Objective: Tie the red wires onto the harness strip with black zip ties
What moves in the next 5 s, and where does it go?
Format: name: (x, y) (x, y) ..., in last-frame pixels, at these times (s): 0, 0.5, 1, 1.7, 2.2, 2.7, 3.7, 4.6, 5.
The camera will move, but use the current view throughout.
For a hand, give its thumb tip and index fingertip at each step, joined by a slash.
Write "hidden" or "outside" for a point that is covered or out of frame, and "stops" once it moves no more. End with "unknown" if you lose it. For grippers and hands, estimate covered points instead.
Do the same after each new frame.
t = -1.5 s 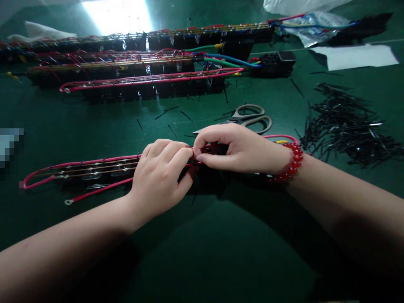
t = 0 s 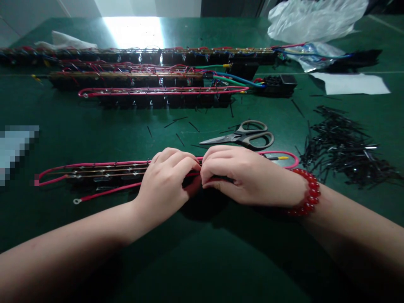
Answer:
black harness strip with looped red wire: (170, 173) (171, 172) (169, 172) (171, 171) (172, 168) (198, 158) (202, 156) stops
black zip tie: (198, 207) (198, 207) (198, 207) (198, 207) (198, 207) (198, 207) (198, 207) (199, 212) (204, 221)
left hand: (197, 174)/(195, 173) (196, 173)/(198, 170) (196, 175)/(197, 170) (196, 171)/(197, 169) (185, 172)/(196, 169) (191, 169)/(201, 156) (182, 164)/(194, 146) (209, 200)/(215, 191) (208, 203)/(218, 194)
right hand: (206, 179)/(205, 186) (207, 186)/(209, 192) (196, 186)/(227, 205) (205, 190)/(214, 203) (198, 173)/(194, 157) (223, 158)/(212, 147) (216, 158)/(200, 149) stops

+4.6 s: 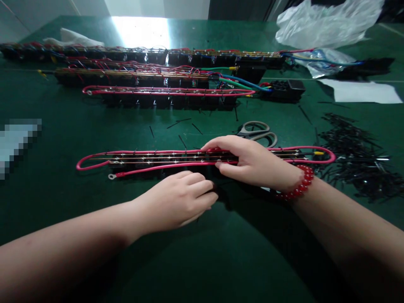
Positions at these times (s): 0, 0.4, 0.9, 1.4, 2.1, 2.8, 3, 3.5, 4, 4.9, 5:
black harness strip with looped red wire: (203, 161) (204, 161) (204, 160) (204, 161) (204, 160) (202, 163) (201, 167) (209, 175) stops
black zip tie: (199, 219) (204, 229) (220, 223) (218, 202) (209, 182) (236, 136) (240, 139) (216, 157) (216, 158) (211, 169) (211, 169)
left hand: (210, 206)/(216, 197) (208, 210)/(220, 200) (204, 198)/(218, 197) (205, 186)/(214, 182) (203, 182)/(203, 181) (194, 171)/(199, 159) (194, 173)/(199, 163) (201, 180)/(202, 170) (203, 180)/(203, 169) (196, 184)/(208, 182) (197, 185)/(208, 183)
right hand: (218, 163)/(203, 151) (220, 164)/(203, 152) (219, 164)/(203, 152) (215, 162)/(205, 154) (210, 176)/(211, 179) (233, 132)/(236, 133) (233, 132)/(237, 130) (219, 152)/(221, 149) (218, 148)/(221, 144) (210, 161)/(206, 163) (210, 158)/(207, 162)

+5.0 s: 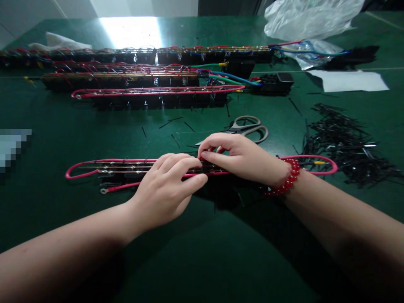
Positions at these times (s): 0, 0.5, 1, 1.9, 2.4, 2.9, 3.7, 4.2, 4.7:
black zip tie: (204, 165) (201, 164) (201, 170) stops
left hand: (191, 182)/(202, 179) (194, 181)/(202, 180) (196, 177)/(198, 177) stops
right hand: (202, 155)/(199, 159) (201, 159)/(201, 161) (201, 165)/(203, 164) (201, 170)/(200, 171) stops

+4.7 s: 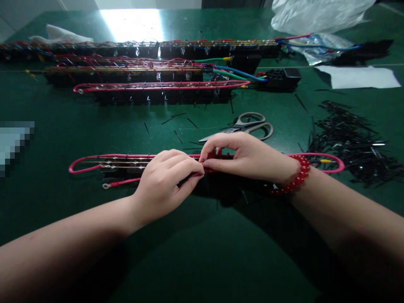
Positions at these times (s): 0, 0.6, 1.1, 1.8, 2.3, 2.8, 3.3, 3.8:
right hand: (204, 166)/(202, 165) (203, 165)/(201, 164) (203, 163)/(201, 164) (202, 161)/(202, 163) (202, 161)/(202, 163) (203, 159)/(202, 162) (203, 158)/(198, 158) (203, 159)/(200, 160)

